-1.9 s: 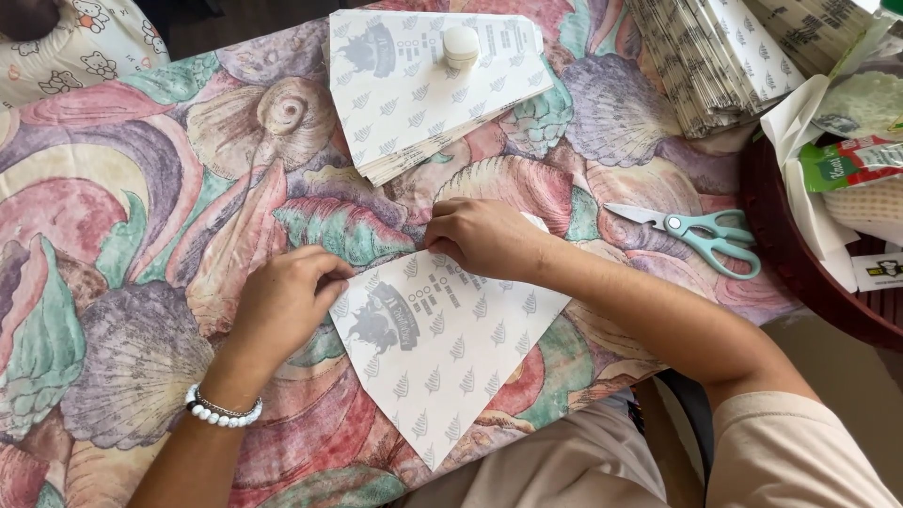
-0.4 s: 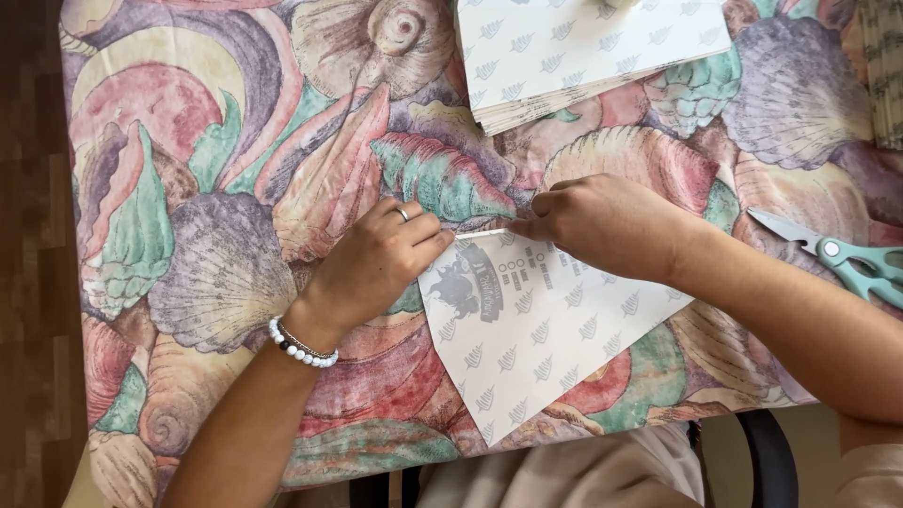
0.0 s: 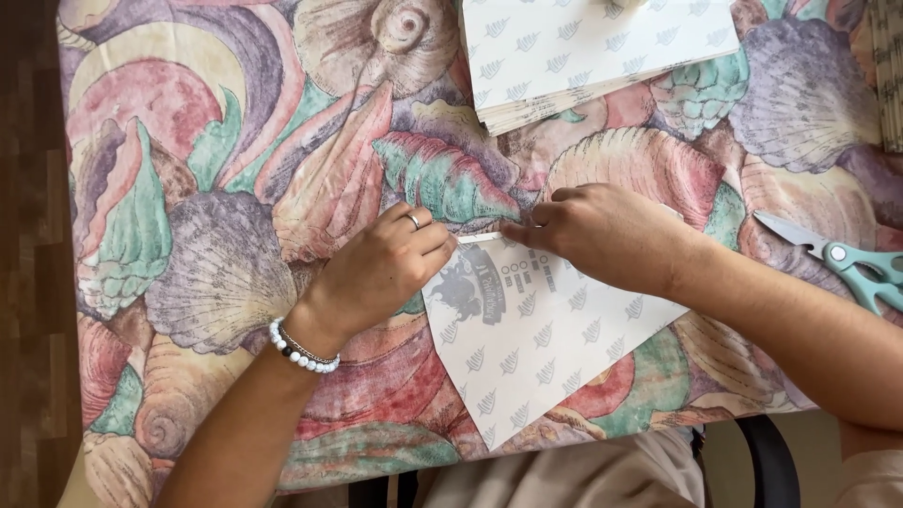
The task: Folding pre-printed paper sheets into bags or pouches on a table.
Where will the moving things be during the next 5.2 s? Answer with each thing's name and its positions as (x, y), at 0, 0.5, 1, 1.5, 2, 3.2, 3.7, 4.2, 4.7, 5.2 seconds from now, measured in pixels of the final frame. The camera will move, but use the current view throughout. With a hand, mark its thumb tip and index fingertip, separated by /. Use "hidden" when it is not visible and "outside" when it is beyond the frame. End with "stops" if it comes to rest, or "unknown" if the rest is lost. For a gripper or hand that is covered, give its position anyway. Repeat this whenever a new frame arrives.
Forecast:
white leaf-printed paper sheet: (536, 317) (535, 316) (533, 317) (541, 317) (557, 317) stops
left hand: (442, 244)/(440, 256) (446, 248)/(442, 256) (432, 251)/(441, 251) (417, 259)/(451, 243) (457, 269)/(480, 244) (450, 275)/(501, 232) (467, 281)/(497, 239) (469, 278)/(508, 240) (503, 273)/(509, 243) (516, 273)/(542, 226)
right hand: (553, 231)/(520, 236) (551, 235)/(511, 237) (551, 240)/(509, 239) (547, 238)/(506, 241) (577, 240)/(558, 236) (657, 225)/(574, 218) (655, 226)/(575, 218) (649, 229)/(567, 214) (641, 232)/(577, 219) (643, 228)/(604, 213)

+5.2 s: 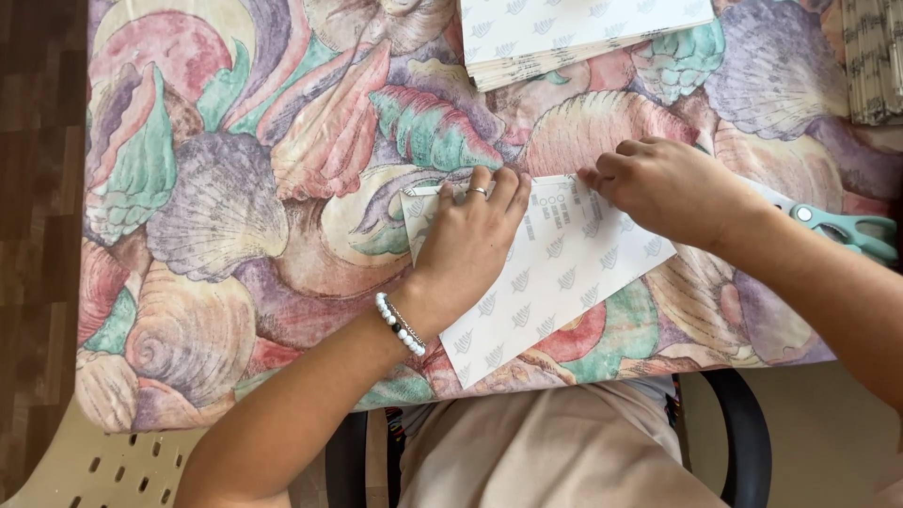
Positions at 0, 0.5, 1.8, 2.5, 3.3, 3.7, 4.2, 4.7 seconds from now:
white leaf-printed paper sheet: (533, 264) (534, 263) (534, 264) (531, 267) (664, 86) (591, 96) (633, 233) (603, 197)
left hand: (495, 221)/(521, 175) (504, 219)/(541, 179) (459, 231)/(489, 181) (572, 216)/(566, 164) (589, 104)/(578, 78) (530, 124)/(530, 78) (497, 196)/(493, 176) (471, 196)/(475, 184)
right hand: (617, 187)/(581, 172) (659, 195)/(653, 188) (669, 197)/(634, 179) (740, 207)/(713, 174) (685, 144)/(740, 58) (600, 158)/(619, 118) (630, 194)/(576, 171) (530, 219)/(548, 218)

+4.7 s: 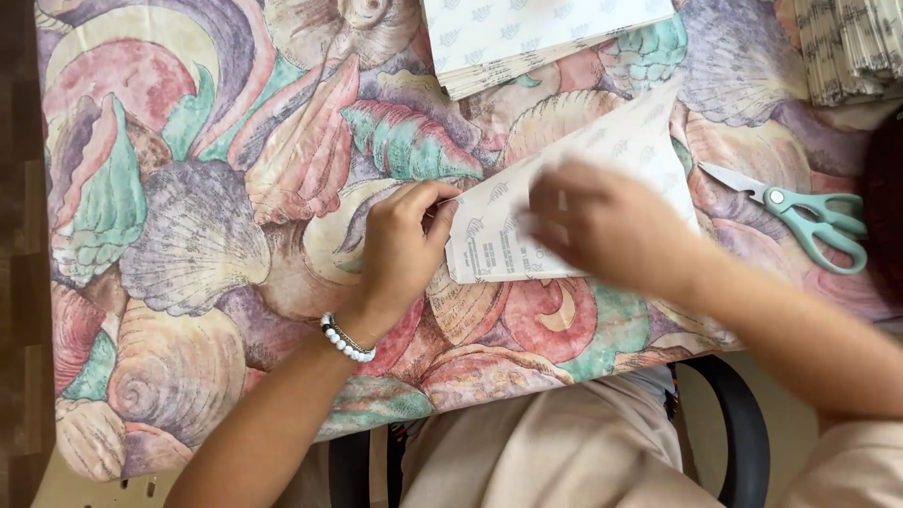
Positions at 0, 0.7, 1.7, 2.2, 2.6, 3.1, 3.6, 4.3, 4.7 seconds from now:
white leaf-printed paper sheet: (586, 198) (610, 224) (586, 234) (585, 233) (589, 232) stops
left hand: (455, 205)/(457, 193) (483, 283)/(489, 274) (476, 283)/(476, 280) (473, 277)/(485, 281) (478, 283)/(478, 287) (481, 282)/(493, 275) (480, 282)/(494, 274) (507, 285)/(517, 279) (502, 281)/(512, 275)
right hand: (516, 225)/(534, 222) (529, 312)/(525, 293) (539, 277)/(530, 273) (562, 276)/(549, 273) (548, 278)/(539, 276) (617, 278)/(595, 268) (608, 273)/(594, 267) (647, 278)/(633, 266) (640, 276)/(634, 267)

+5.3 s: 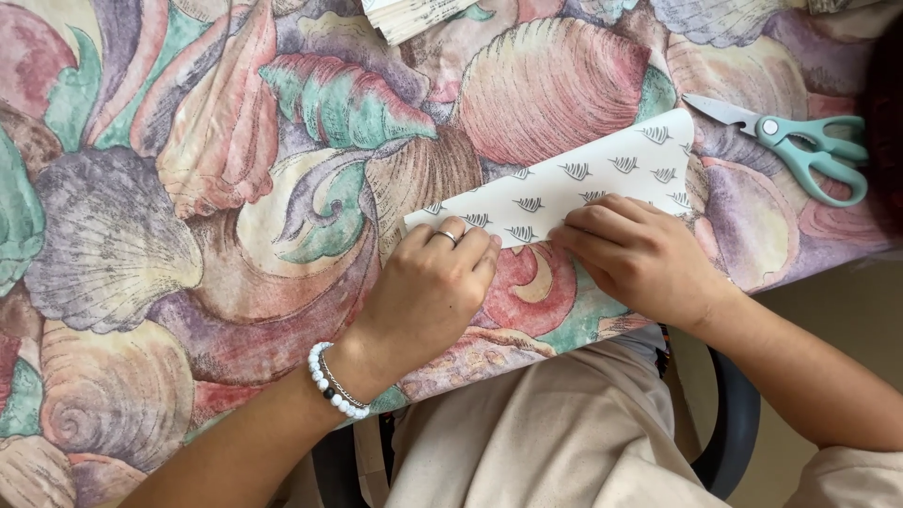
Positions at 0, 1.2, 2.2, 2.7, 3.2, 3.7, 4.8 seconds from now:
left hand: (479, 253)/(482, 252) (468, 249)/(488, 233) (466, 247)/(479, 244) (461, 253)/(475, 251) (450, 252)/(476, 240) (481, 245)/(478, 193) (440, 253)/(521, 228)
right hand: (568, 238)/(556, 232) (608, 236)/(609, 226) (578, 241)/(577, 228) (582, 237)/(574, 227) (583, 232)/(580, 228) (532, 241)/(507, 186) (628, 154)/(644, 109)

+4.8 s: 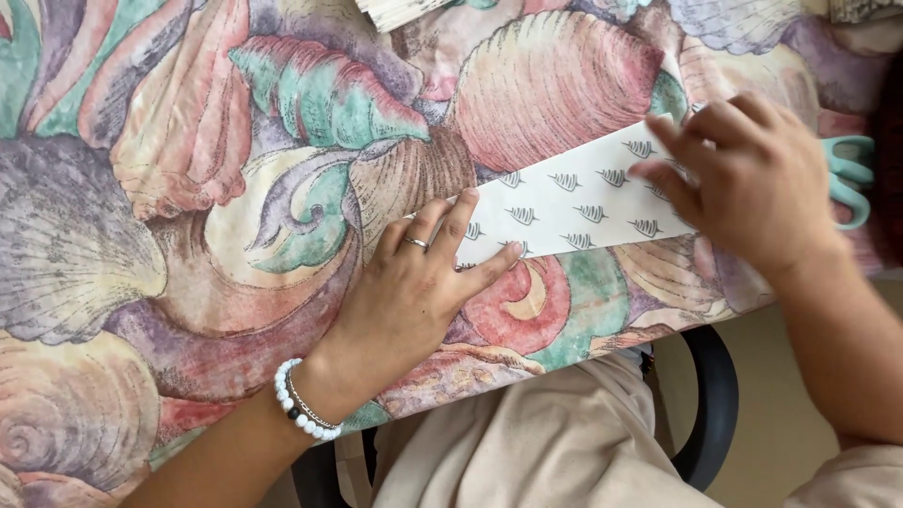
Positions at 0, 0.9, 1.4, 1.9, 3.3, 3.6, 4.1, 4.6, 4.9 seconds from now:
left hand: (431, 267)/(519, 245) (441, 258)/(480, 245) (447, 258)/(482, 230) (445, 263)/(512, 256) (403, 268)/(451, 244) (449, 277)/(489, 271) (445, 259)/(478, 246) (459, 259)/(482, 242) (450, 263)/(528, 221)
right hand: (634, 168)/(654, 121) (637, 243)/(641, 240) (491, 239)/(484, 183) (660, 138)/(687, 138) (650, 246)/(649, 245) (681, 250)/(644, 246) (612, 260)/(604, 178) (542, 227)/(523, 166) (668, 156)/(667, 115)

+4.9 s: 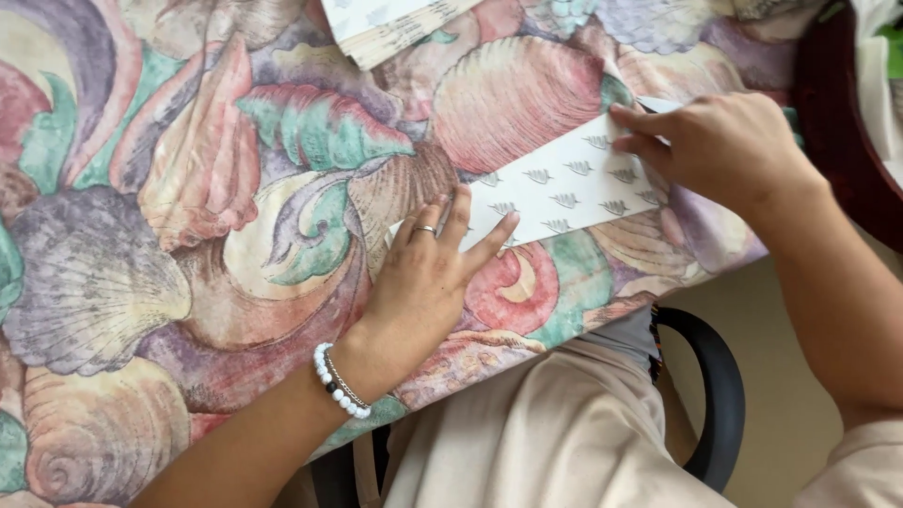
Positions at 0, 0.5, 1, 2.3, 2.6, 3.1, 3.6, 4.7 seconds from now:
white leaf-printed paper sheet: (543, 190) (539, 194) (537, 197) (517, 204) (540, 207) (524, 219) outside outside
left hand: (449, 261)/(512, 213) (466, 266)/(518, 226) (424, 266)/(472, 230) (456, 279)/(450, 228) (464, 269)/(448, 212) (454, 215)/(425, 131) (336, 123)/(279, 43) (272, 15)/outside
right hand: (625, 144)/(618, 111) (606, 236)/(590, 227) (606, 230)/(607, 222) (530, 193)/(512, 164) (522, 166)/(522, 162) (536, 169)/(536, 167) outside outside

